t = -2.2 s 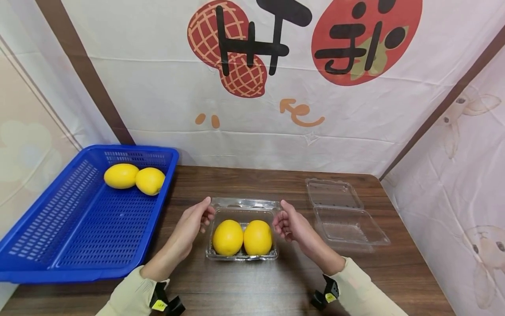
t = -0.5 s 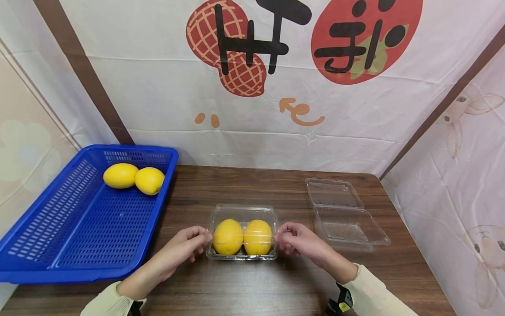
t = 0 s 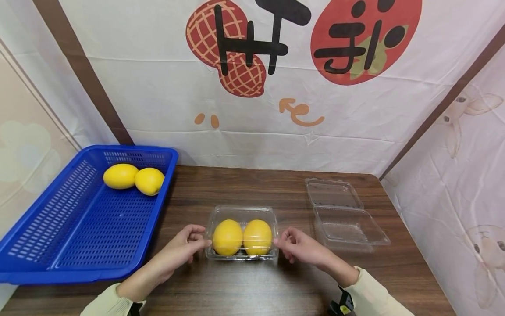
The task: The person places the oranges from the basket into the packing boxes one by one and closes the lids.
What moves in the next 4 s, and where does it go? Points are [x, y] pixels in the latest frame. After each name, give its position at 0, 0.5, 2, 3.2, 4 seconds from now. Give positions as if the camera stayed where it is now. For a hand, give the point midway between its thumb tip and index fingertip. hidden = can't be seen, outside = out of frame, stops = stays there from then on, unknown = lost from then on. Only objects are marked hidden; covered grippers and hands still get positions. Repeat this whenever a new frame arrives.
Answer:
left hand: [198, 236] [201, 245] [202, 257] stops
right hand: [268, 242] [267, 247] [265, 258] stops

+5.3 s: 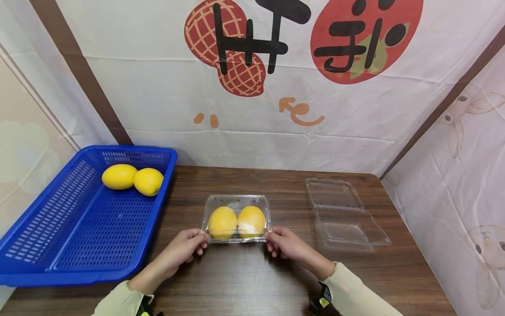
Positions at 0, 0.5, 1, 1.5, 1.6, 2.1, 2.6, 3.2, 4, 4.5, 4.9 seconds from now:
clear plastic box with two oranges: [237, 219] [234, 214] [234, 210] [231, 205] [231, 204] [229, 198] [226, 193] [223, 187] [220, 179] stops
left hand: [199, 240] [198, 233] [197, 228] [195, 222] [194, 220] [193, 213] [189, 207] [187, 200] [184, 192] stops
right hand: [255, 239] [252, 233] [251, 227] [247, 223] [247, 222] [245, 215] [241, 210] [239, 203] [235, 194] stops

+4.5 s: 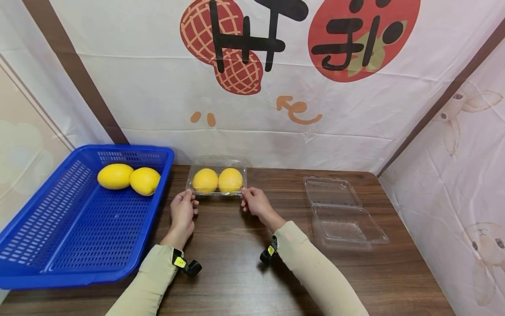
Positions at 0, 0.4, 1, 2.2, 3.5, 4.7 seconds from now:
right hand: [232, 194] [232, 194] [232, 195] [238, 200] [260, 204] [313, 210]

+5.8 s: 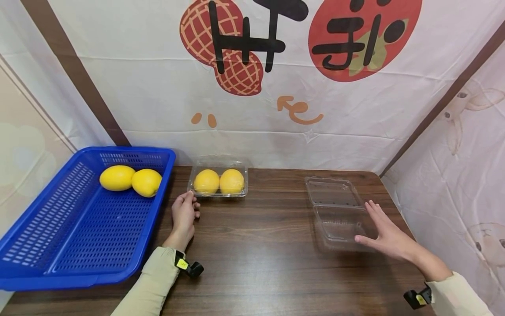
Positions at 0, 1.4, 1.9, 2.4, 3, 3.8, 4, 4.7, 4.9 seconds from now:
empty clear plastic clamshell box: [342, 213] [338, 218] [335, 218] [325, 217] [309, 219] [292, 217] [287, 217] [281, 212] [281, 212]
right hand: [350, 219] [350, 234] [346, 234] [336, 234] [319, 234] [301, 232] [297, 231] [288, 228] [288, 228]

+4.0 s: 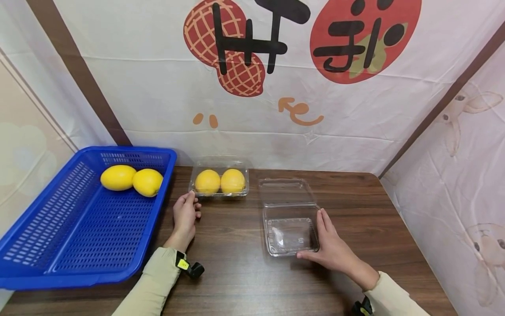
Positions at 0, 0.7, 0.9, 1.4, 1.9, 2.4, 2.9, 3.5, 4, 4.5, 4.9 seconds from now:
left hand: [184, 192] [184, 192] [184, 192] [185, 192] [186, 197] [196, 201] [212, 203] [225, 210] [230, 215] unknown

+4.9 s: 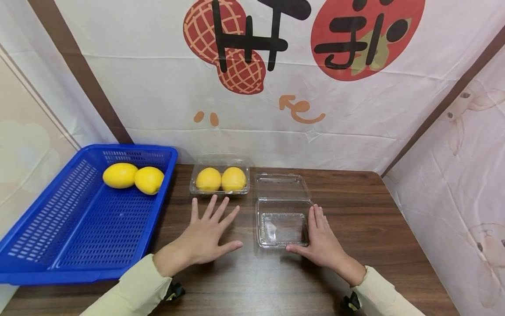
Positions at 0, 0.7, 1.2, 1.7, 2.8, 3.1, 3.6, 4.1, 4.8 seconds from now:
left hand: [230, 224] [224, 215] unknown

